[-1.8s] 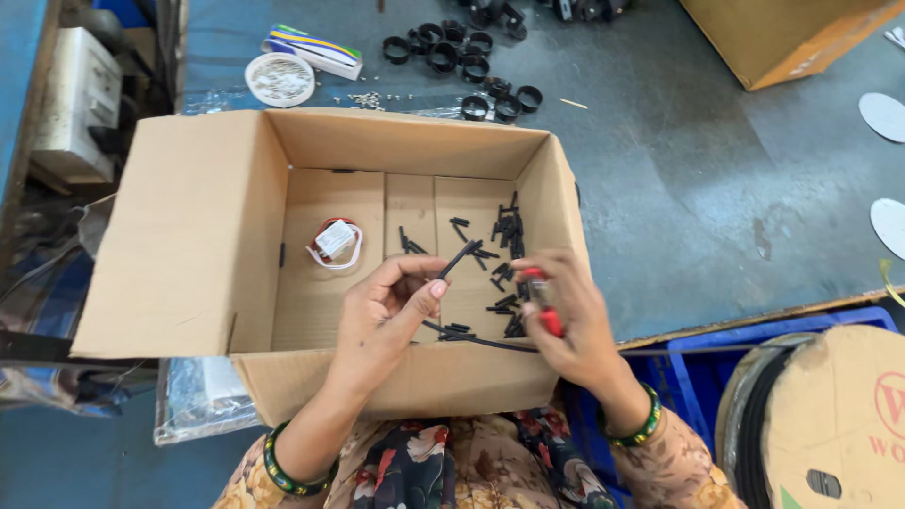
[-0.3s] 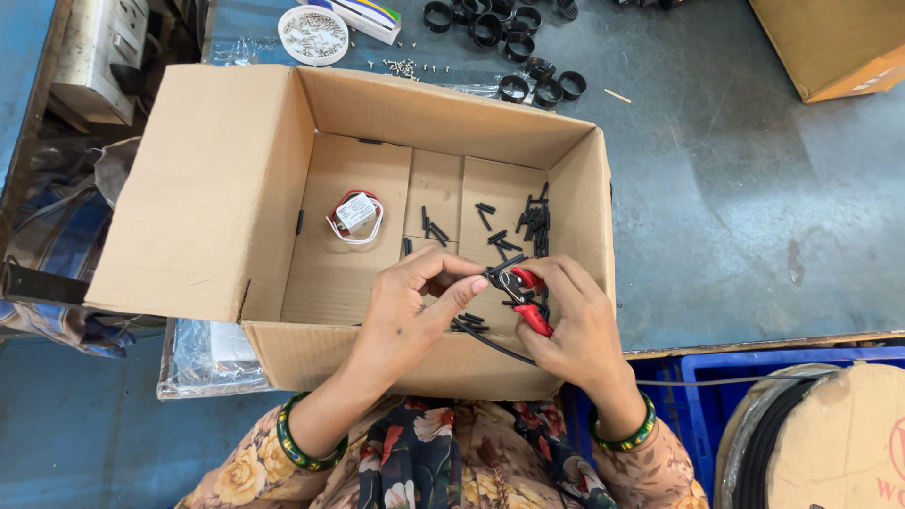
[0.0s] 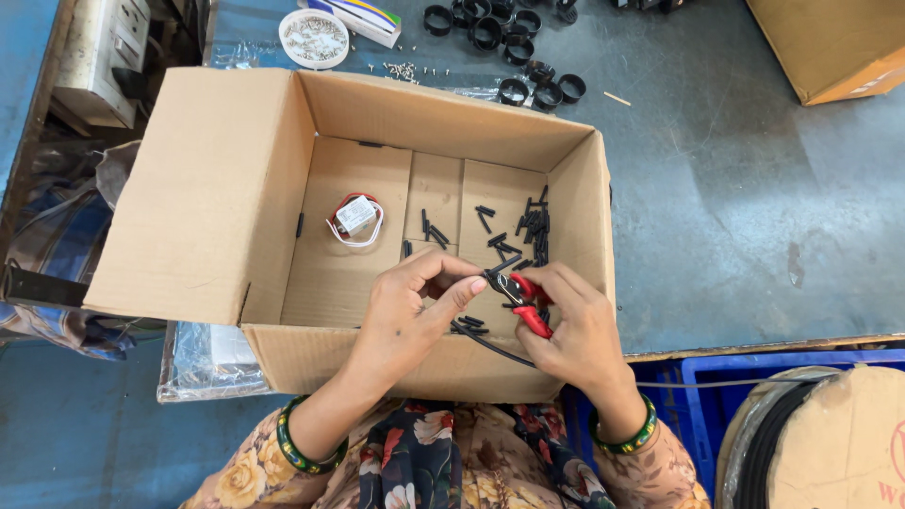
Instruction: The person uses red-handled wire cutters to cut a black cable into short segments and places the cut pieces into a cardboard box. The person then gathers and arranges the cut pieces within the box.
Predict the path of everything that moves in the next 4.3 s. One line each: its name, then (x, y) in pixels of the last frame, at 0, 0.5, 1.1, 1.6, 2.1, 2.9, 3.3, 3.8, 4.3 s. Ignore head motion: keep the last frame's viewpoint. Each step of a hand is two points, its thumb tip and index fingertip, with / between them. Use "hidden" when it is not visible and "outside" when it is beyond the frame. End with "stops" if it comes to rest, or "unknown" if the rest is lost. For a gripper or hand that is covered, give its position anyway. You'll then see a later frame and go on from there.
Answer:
red-handled wire cutters: (520, 298) (527, 279) (521, 280) (521, 291) (518, 293) (517, 295) (517, 297) (526, 281) (826, 290)
long black cable: (484, 341) (490, 331) (485, 318) (488, 314) (493, 327) (492, 329) (492, 329) (495, 317) (520, 342)
left hand: (478, 287)/(477, 283) (473, 290)/(464, 278) (455, 276)/(449, 270) (458, 275)/(456, 263) (469, 281)/(469, 267) (470, 281)/(469, 263) (470, 278)/(468, 263) (465, 274)/(460, 265) (455, 294)/(448, 276)
right hand: (526, 316)/(519, 276) (532, 304)/(521, 296) (529, 315)/(517, 312) (527, 321)/(507, 285) (522, 319)/(505, 284) (523, 322)/(506, 285) (523, 320)/(510, 299) (522, 308)/(511, 288) (759, 282)/(762, 274)

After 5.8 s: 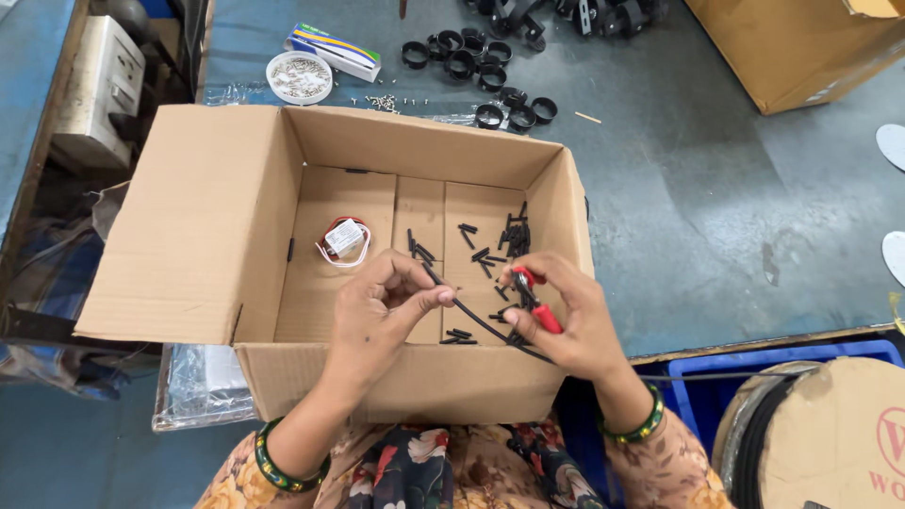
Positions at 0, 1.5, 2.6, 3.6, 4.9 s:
red-handled wire cutters: (532, 297) (519, 306) (520, 304) (521, 279) (632, 272)
long black cable: (478, 320) (495, 328) (504, 330) (509, 308) (575, 452)
left hand: (443, 290)/(428, 279) (478, 294)/(473, 277) (480, 296)/(483, 287) (465, 269)/(471, 273) (529, 347)/(526, 332)
right hand: (508, 311)/(513, 271) (519, 328)/(516, 289) (515, 325)/(510, 291) (512, 311)/(512, 313) (662, 315)/(674, 303)

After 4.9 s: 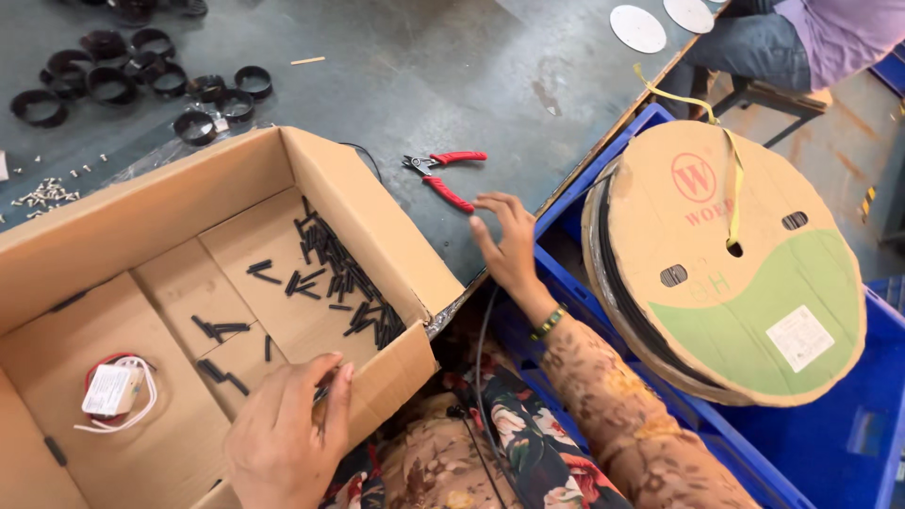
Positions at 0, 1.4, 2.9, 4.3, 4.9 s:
open cardboard box: (191, 332) (136, 328) (158, 349) (243, 337) (243, 346)
small white module with red and white wires: (113, 392) (113, 392) (263, 328) outside outside
left hand: (347, 364)/(331, 357) outside outside (207, 295)/(182, 298) (221, 303)/(220, 290)
right hand: (473, 221)/(477, 204) (401, 319)/(390, 263) (271, 350)/(230, 326) (387, 254)/(396, 245) (390, 255)/(400, 247)

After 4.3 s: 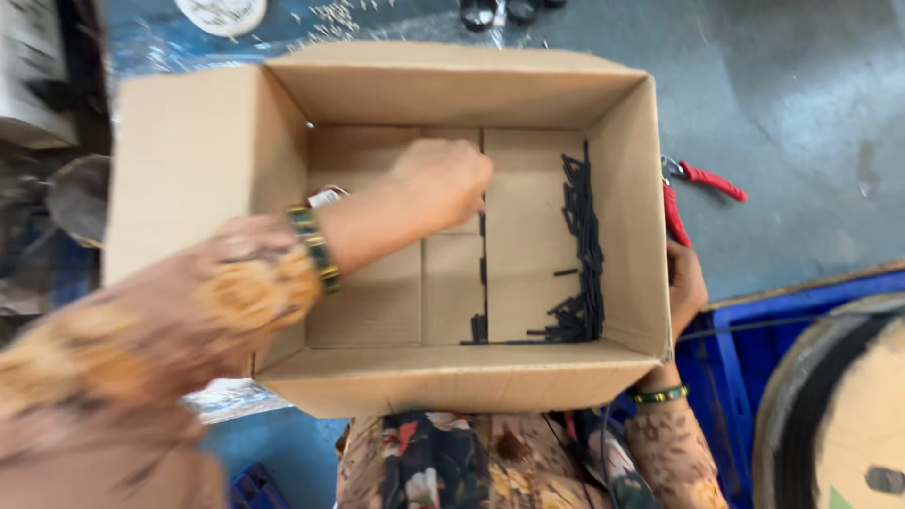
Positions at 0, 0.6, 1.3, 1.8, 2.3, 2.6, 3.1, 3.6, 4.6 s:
open cardboard box: (450, 233) (449, 242) (469, 239) (477, 244) (435, 248) (438, 244) (420, 234) (415, 240) (444, 260)
pile of short black cable pieces: (583, 276) (583, 276) (583, 276) (583, 276) (583, 276) (583, 276) (580, 293) (574, 310) (574, 310)
left hand: (480, 207)/(459, 197) (470, 209)/(471, 195) (515, 271)/(510, 275) (507, 281)/(502, 283) (469, 275)/(468, 276) (523, 231)/(529, 227) (558, 182)/(573, 159) (530, 187)/(557, 155) (409, 296)/(412, 270)
right hand: (639, 252)/(653, 248) (643, 256)/(655, 254) (603, 241)/(615, 227) (604, 250)/(590, 235) (652, 283)/(628, 262) (652, 286)/(624, 263) (639, 279)/(613, 258) (629, 279)/(612, 259) (651, 320)/(643, 303)

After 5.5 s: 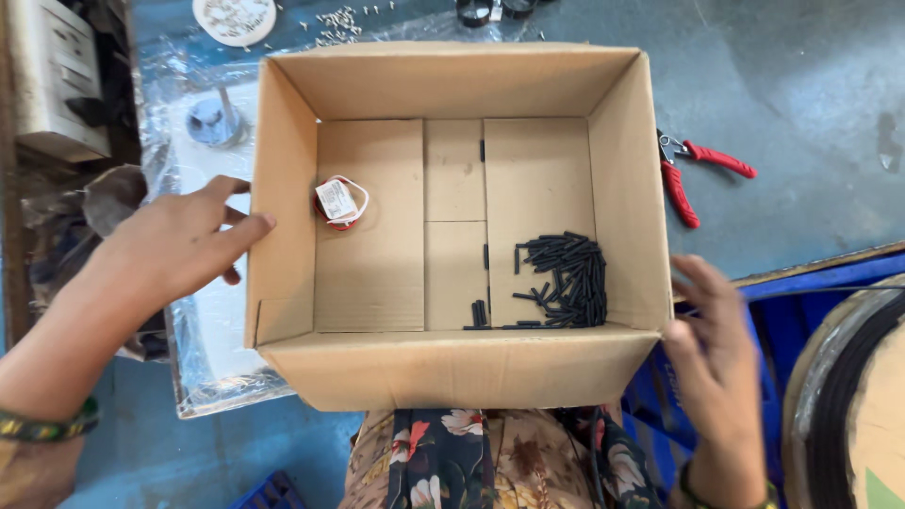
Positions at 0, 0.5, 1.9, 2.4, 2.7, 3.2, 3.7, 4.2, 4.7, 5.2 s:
open cardboard box: (455, 226) (472, 205) (458, 223) stops
small white module with red and white wires: (338, 201) (338, 201) (482, 271) (392, 183) (397, 180) (369, 189) stops
left hand: (260, 223)/(224, 208) (295, 165)/(219, 147) (467, 288)/(495, 238) (376, 188)/(381, 162) (374, 191)/(380, 166) (465, 272)/(481, 244) (479, 297)/(518, 246) (480, 334)/(509, 335) (459, 298)/(483, 263) (485, 314)/(511, 300)
right hand: (671, 325)/(696, 270) (681, 332)/(708, 270) (662, 321)/(682, 257) (665, 316)/(684, 253) (667, 313)/(688, 249) (675, 326)/(676, 263) (679, 318)/(682, 262) (671, 317)/(675, 266) (671, 315)/(671, 264) (681, 314)/(682, 265)

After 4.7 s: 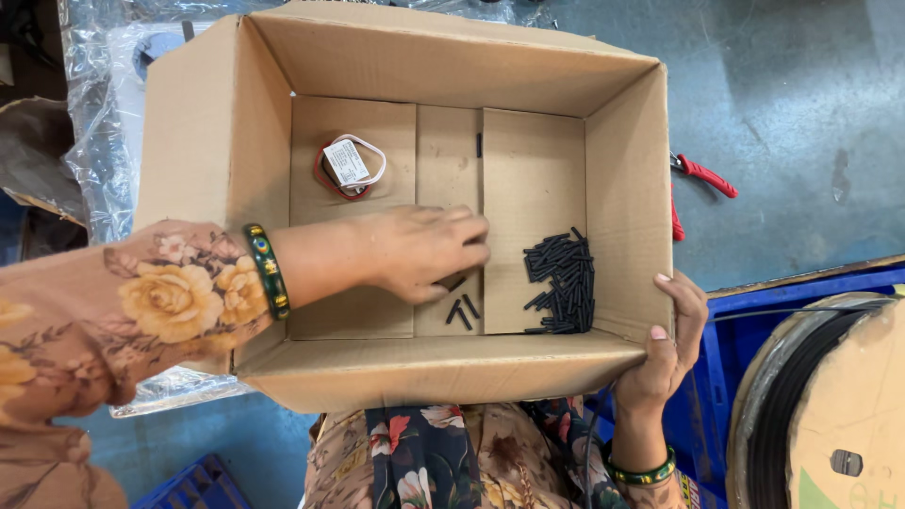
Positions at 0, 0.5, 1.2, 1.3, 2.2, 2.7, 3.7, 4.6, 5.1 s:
left hand: (440, 295)/(469, 260) (464, 312)/(491, 299) (447, 299)/(475, 276) (438, 298)/(474, 271) (451, 301)/(450, 301) (534, 273)/(546, 264) (463, 318)/(466, 311) (446, 170)/(431, 156) (444, 155)/(425, 149)
right hand: (657, 331)/(659, 280) (663, 330)/(666, 281) (662, 234)/(671, 246) (660, 239)/(668, 245) (653, 231)/(670, 231) (655, 228)/(672, 230) (648, 231)/(666, 235) (664, 230)/(668, 229) (663, 222)/(671, 240)

